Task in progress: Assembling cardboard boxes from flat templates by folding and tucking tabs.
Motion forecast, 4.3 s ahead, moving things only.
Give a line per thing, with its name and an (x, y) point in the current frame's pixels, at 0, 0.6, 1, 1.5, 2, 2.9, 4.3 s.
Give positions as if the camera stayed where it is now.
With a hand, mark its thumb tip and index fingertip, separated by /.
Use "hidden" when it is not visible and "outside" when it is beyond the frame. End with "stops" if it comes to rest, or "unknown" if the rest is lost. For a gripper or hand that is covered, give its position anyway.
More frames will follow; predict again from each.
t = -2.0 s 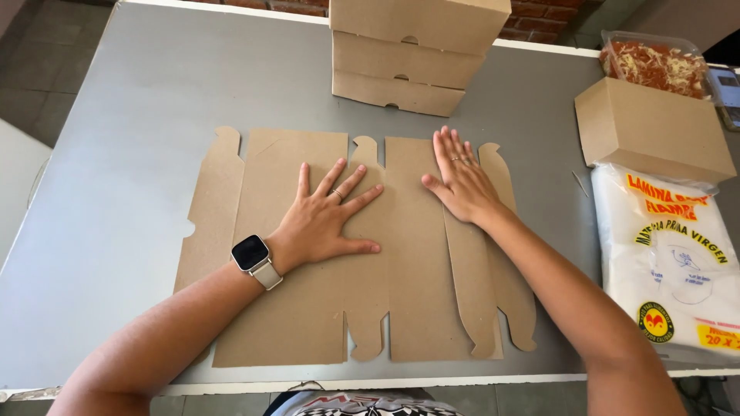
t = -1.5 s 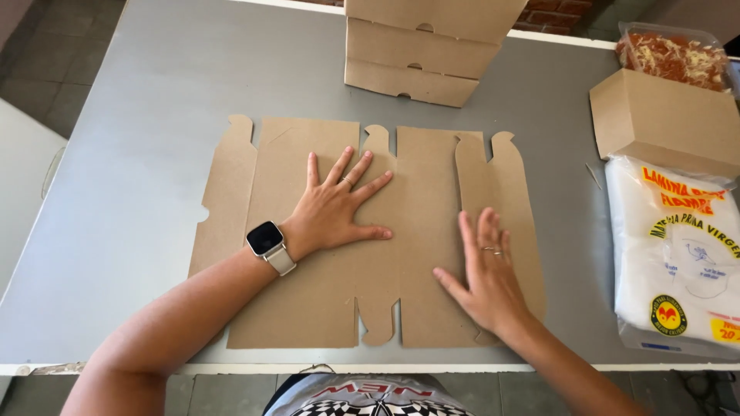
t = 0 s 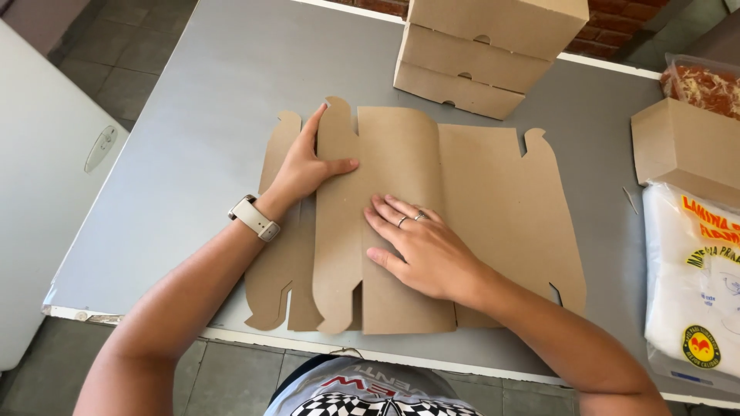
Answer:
left hand: (359, 165)/(325, 102) (369, 180)/(364, 140) (362, 176)/(356, 135) (367, 176)/(352, 136) (290, 114)/(292, 100) (328, 172)/(299, 132) (389, 266)/(356, 182)
right hand: (370, 253)/(365, 214) (377, 185)/(381, 149) (373, 240)/(353, 193) (416, 159)/(417, 125) (411, 198)/(436, 143) (408, 203)/(426, 158) (361, 202)/(361, 167)

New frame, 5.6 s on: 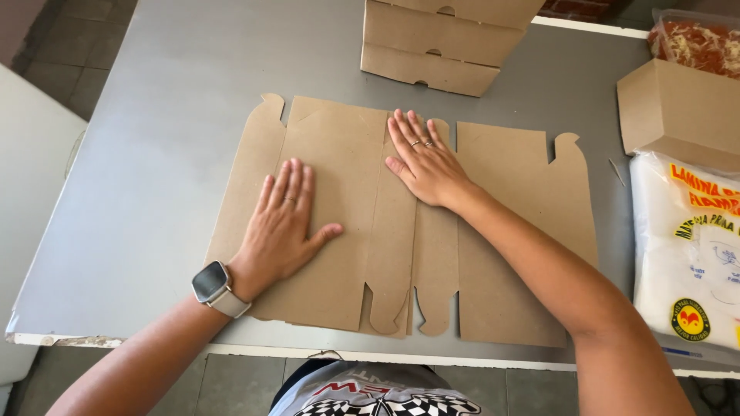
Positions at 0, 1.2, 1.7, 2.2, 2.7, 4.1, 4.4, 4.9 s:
flat brown cardboard box template: (345, 220) (366, 228) (451, 234) (474, 231) (417, 232) stops
left hand: (345, 227)/(311, 170) (351, 247)/(332, 188) (272, 187)/(246, 112) (460, 308)/(490, 237) (400, 194)/(411, 153) (360, 166)/(414, 150) (392, 179)/(409, 147) (346, 193)/(323, 138)
right hand: (386, 162)/(389, 122) (388, 317)/(357, 285) (510, 295)/(497, 272) (556, 298)/(556, 290) (555, 205)/(555, 165) (439, 212)/(448, 161) (436, 212)/(446, 161) (490, 205)/(507, 160)

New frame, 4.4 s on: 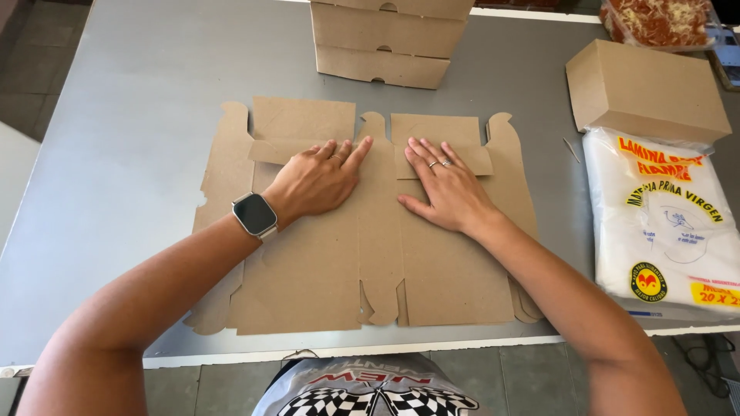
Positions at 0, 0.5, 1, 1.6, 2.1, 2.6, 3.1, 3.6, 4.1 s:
flat brown cardboard box template: (379, 231) (383, 229) (377, 231) (377, 229) (377, 226) (376, 228) (377, 229) (371, 217) (371, 218)
left hand: (354, 174)/(367, 141) (309, 191)/(282, 139) (382, 210)/(367, 146) (336, 182)/(314, 128) (336, 182)/(309, 127) (337, 182)/(304, 125) (276, 143)/(277, 121) (235, 167)/(258, 95) (233, 160)/(229, 129)
right hand: (401, 203)/(405, 152) (451, 190)/(464, 145) (401, 189)/(397, 149) (369, 147)/(371, 101) (381, 150)/(368, 116) (365, 190)/(361, 150) (479, 141)/(469, 140) (486, 163)/(481, 123) (491, 164)/(493, 142)

